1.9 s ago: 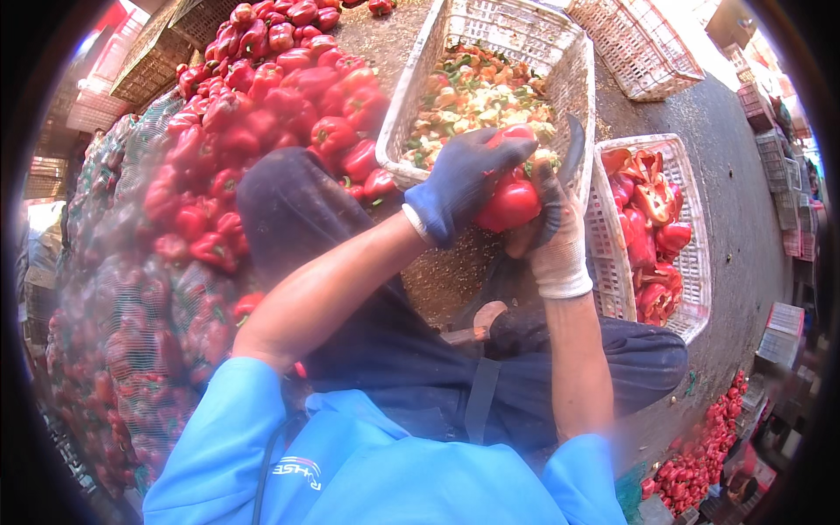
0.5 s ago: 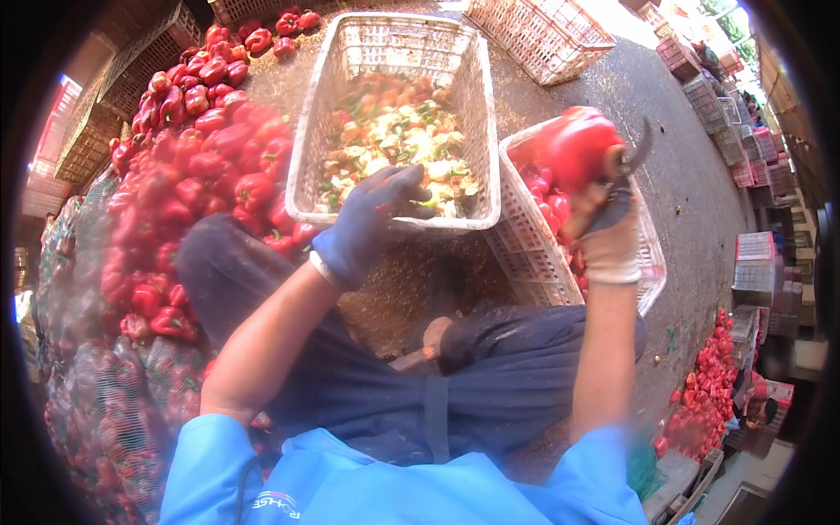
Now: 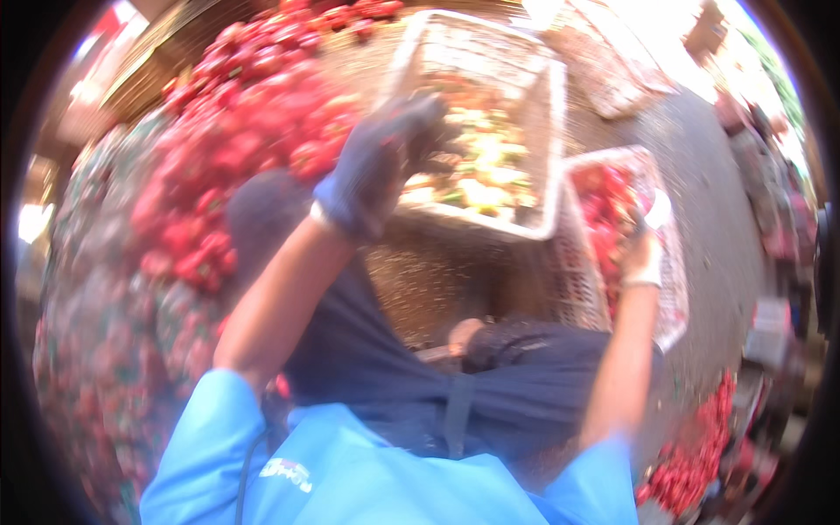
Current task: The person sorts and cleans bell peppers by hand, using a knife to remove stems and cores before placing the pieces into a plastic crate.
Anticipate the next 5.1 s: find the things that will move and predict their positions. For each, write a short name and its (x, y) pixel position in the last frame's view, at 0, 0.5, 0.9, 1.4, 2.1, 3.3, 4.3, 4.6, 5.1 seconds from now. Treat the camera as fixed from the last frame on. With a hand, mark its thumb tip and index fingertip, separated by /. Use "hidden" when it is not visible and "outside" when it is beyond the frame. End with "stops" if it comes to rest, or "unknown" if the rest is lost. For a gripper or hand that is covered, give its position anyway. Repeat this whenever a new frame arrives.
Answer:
curved knife: (648, 217) (590, 139) (518, 150) (514, 149) (488, 130) (531, 152) (488, 187) (479, 193) (489, 202)
large red bell pepper: hidden (231, 329) (245, 317) (227, 298) (437, 168) (472, 161) (471, 148) (436, 131) (458, 148)
left hand: (424, 102)/(440, 109) (217, 293)/(202, 286) (255, 329)/(238, 304) (215, 294)/(212, 288) (452, 149)/(438, 132) (478, 156)/(455, 129) (474, 146)/(452, 119) (426, 102)/(417, 102) (424, 112)/(435, 118)
right hand: (636, 210)/(626, 208) (574, 164)/(565, 158) (510, 176)/(504, 173) (488, 189)/(488, 179) (465, 174)/(455, 151) (491, 194)/(501, 179) (467, 204)/(470, 194) (477, 228)/(480, 219) (475, 215)/(481, 208)

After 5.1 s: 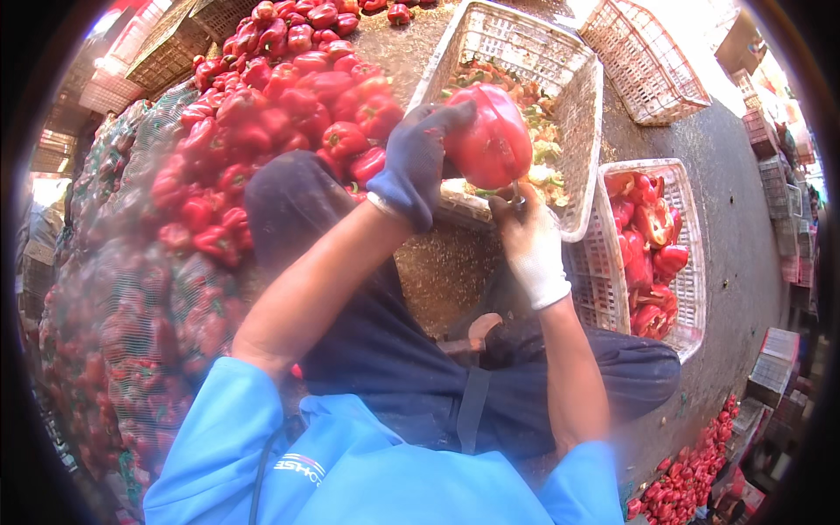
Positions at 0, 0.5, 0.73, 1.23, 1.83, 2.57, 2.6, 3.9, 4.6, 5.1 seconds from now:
curved knife: (516, 193) (549, 133) (568, 134) (633, 143) (691, 231) (562, 137) (562, 136) (611, 151) (596, 145) (565, 150)
large red bell pepper: (488, 136) (491, 144) (506, 159) (482, 157) (485, 162) (525, 189) (525, 188) (513, 190) (493, 223) (486, 253)
red bell pepper half: hidden hidden hidden (568, 146) (677, 210) (624, 212) stops
left hand: (453, 97)/(464, 104) (474, 105)/(476, 107) (490, 122)/(494, 124) (484, 122)/(505, 121) (482, 119)/(508, 119) (521, 203)/(540, 144) (522, 203)/(537, 141) (520, 176)/(531, 146) (508, 169)/(528, 184) (513, 237)/(536, 218)
right hand: (501, 206)/(508, 199) (511, 184)/(520, 161) (513, 183)/(522, 167) (583, 172)/(585, 169) (678, 233)/(694, 230) (525, 183)/(519, 169) (524, 182)/(518, 169) (554, 160)/(549, 167) (579, 157)/(570, 177) (523, 181)/(528, 175)

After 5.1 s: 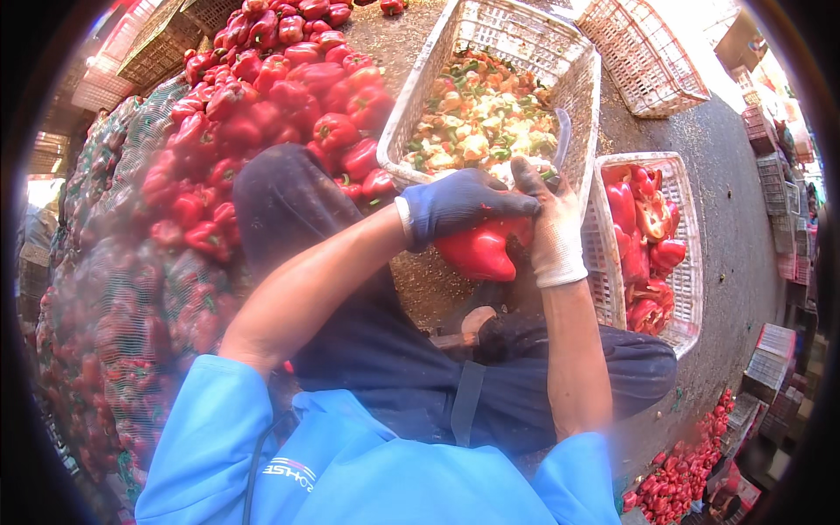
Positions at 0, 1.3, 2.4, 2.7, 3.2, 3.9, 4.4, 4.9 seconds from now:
curved knife: (562, 142) (560, 142) (579, 153) (577, 143) (574, 126) (584, 79) (554, 106) (582, 145)
large red bell pepper: (480, 247) (495, 197) hidden hidden hidden hidden hidden hidden
red bell pepper: hidden hidden (256, 327) (256, 327) (268, 320) (228, 163) (490, 160) (525, 144)
left hand: (507, 230)/(531, 210) (501, 191)/(516, 157) (361, 38)/(369, 44) (256, 299)/(239, 281) (273, 324)/(261, 310) (251, 131)/(258, 111) (529, 138)/(513, 114) (525, 173)/(501, 110)
right hand: (519, 173)/(523, 167) (536, 143)/(529, 152) (549, 164)/(553, 153) (568, 136)/(552, 127) (538, 160)/(541, 145) (550, 101)/(537, 99) (543, 132)/(528, 128) (516, 159)/(518, 150)

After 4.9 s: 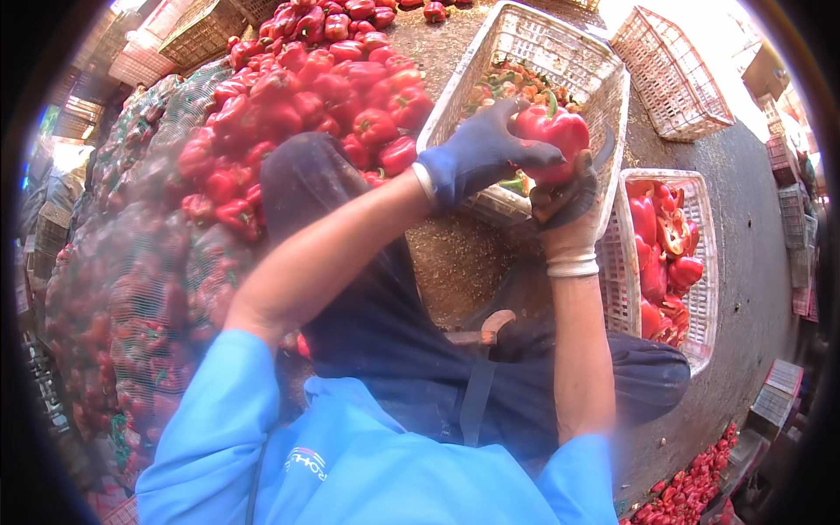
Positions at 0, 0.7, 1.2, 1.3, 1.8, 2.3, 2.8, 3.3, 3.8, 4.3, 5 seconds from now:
curved knife: (605, 147) (557, 137) (528, 159) (507, 172) (578, 118) (595, 125) (614, 161) (746, 227) (711, 232) (669, 193) (576, 132)
red bell pepper: (553, 142) (513, 127) (498, 105) (477, 77) (527, 147) (536, 161) (558, 182) (583, 157) (566, 168) (565, 187) (538, 186)
red bell pepper half: hidden hidden hidden hidden hidden hidden (581, 190) (691, 239) (653, 275) stops
left hand: (552, 170)/(532, 115) (523, 138)/(495, 107) (508, 107)/(482, 87) (478, 69)/(463, 72) (532, 140)/(515, 127) (535, 155)/(525, 133) (554, 193)/(559, 143) (580, 164)/(573, 121) (565, 190)/(568, 123) (558, 212)/(578, 152) (549, 170)/(549, 157)
right hand: (544, 155)/(547, 150) (535, 170)/(544, 147) (514, 185)/(522, 167) (512, 198)/(521, 182) (552, 137)/(551, 130) (567, 151)/(565, 137) (550, 175)/(545, 162) (707, 228)/(706, 221) (691, 241)/(676, 238) (563, 184)/(560, 166) (532, 185)/(536, 166)

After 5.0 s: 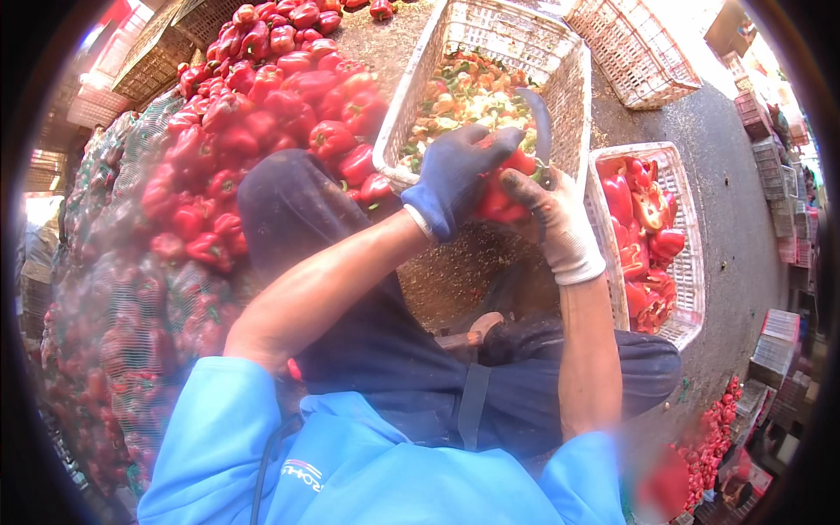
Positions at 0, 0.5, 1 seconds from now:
curved knife: (541, 125) (551, 127) (571, 139)
left hand: (516, 167)/(514, 152) (507, 146)/(505, 140) (515, 157)/(533, 145)
right hand: (499, 188)/(502, 165) (510, 166)/(524, 153) (544, 170)/(514, 159)

